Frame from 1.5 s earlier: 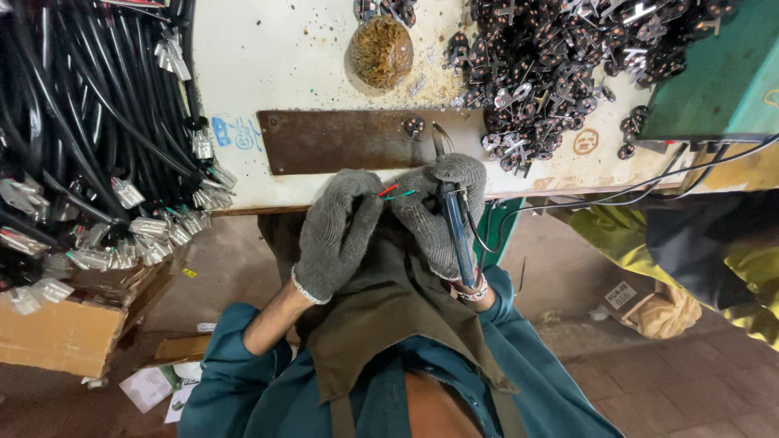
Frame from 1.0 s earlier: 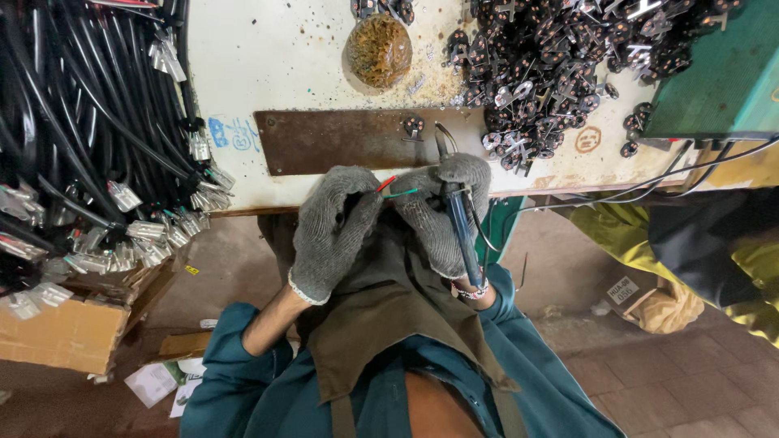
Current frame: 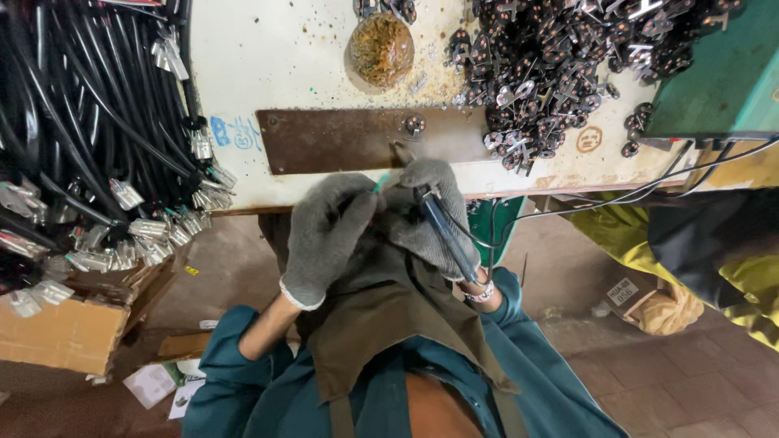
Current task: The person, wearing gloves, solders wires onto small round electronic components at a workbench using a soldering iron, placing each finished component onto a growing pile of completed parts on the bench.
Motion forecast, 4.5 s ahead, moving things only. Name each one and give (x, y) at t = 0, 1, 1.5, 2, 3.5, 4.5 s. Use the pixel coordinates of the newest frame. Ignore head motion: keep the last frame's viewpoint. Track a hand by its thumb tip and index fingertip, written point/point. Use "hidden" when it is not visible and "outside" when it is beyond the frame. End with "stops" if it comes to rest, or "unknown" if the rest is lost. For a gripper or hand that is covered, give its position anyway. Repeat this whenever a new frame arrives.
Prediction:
blue-handled soldering iron: (435, 215) (445, 186) (433, 186) (449, 217) (441, 216) (491, 195)
black cable with red and green wires: (374, 191) (341, 105) (344, 166) (363, 174) stops
small round black component: (414, 124) (414, 124) (393, 145) stops
left hand: (372, 202)/(372, 192) (367, 87)/(357, 88) (367, 159)/(363, 153) (380, 168)/(380, 152) (386, 169)/(385, 152) (387, 168)/(388, 154)
right hand: (391, 218)/(417, 176) (412, 152)/(452, 144) (393, 161)/(425, 150) (417, 194)/(430, 186) (412, 194)/(416, 188) (449, 171)/(461, 139)

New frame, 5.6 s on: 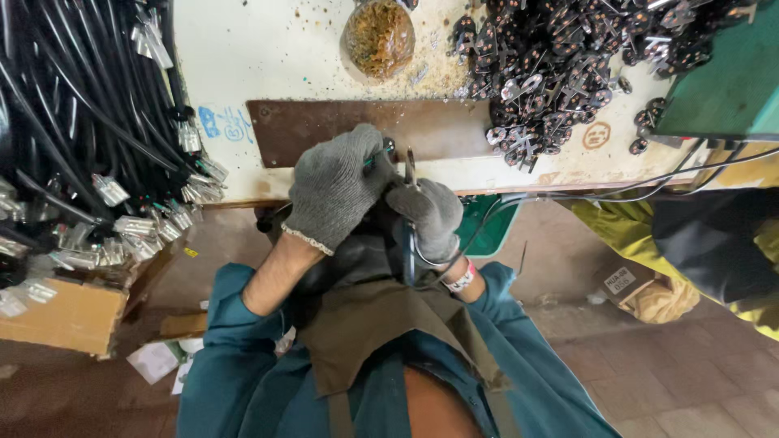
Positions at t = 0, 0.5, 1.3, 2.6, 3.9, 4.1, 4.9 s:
blue-handled soldering iron: (409, 221) (447, 202) (457, 194) (472, 193) (441, 196) (434, 193) (441, 189)
black cable with red and green wires: (365, 164) (365, 167) (380, 176) hidden (349, 167) (377, 178) (388, 152)
small round black component: (388, 145) (384, 143) (391, 154) outside (364, 141) (389, 156) (400, 145)
left hand: (383, 157)/(373, 157) (375, 178)/(370, 156) (385, 183)/(383, 172) (352, 43)/(341, 38) (364, 171)/(360, 160) (391, 190)/(385, 178) (384, 162)/(382, 145)
right hand: (389, 205)/(393, 195) (399, 186)/(417, 169) (407, 181)/(441, 152) (427, 160)/(437, 156) (399, 172)/(428, 163) (397, 185)/(419, 162) (394, 169)/(418, 146)

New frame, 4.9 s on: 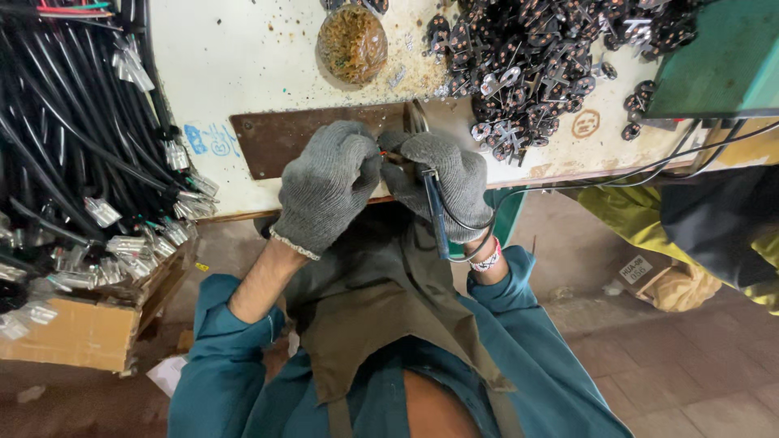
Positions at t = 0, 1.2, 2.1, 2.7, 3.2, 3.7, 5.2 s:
blue-handled soldering iron: (432, 189) (444, 213) (444, 210) (445, 209) (446, 210) (442, 209) (461, 178)
left hand: (374, 166)/(369, 149) (384, 158)/(376, 153) (384, 158)/(377, 147) (383, 164)/(377, 148) (385, 171)/(378, 150) (387, 162)/(380, 150) (380, 148)/(374, 144)
right hand: (385, 172)/(405, 148) (422, 199)/(423, 183) (419, 188)/(419, 177) (422, 198)/(425, 183) (418, 201)/(422, 183) (414, 190)/(421, 182) (445, 153)/(452, 141)

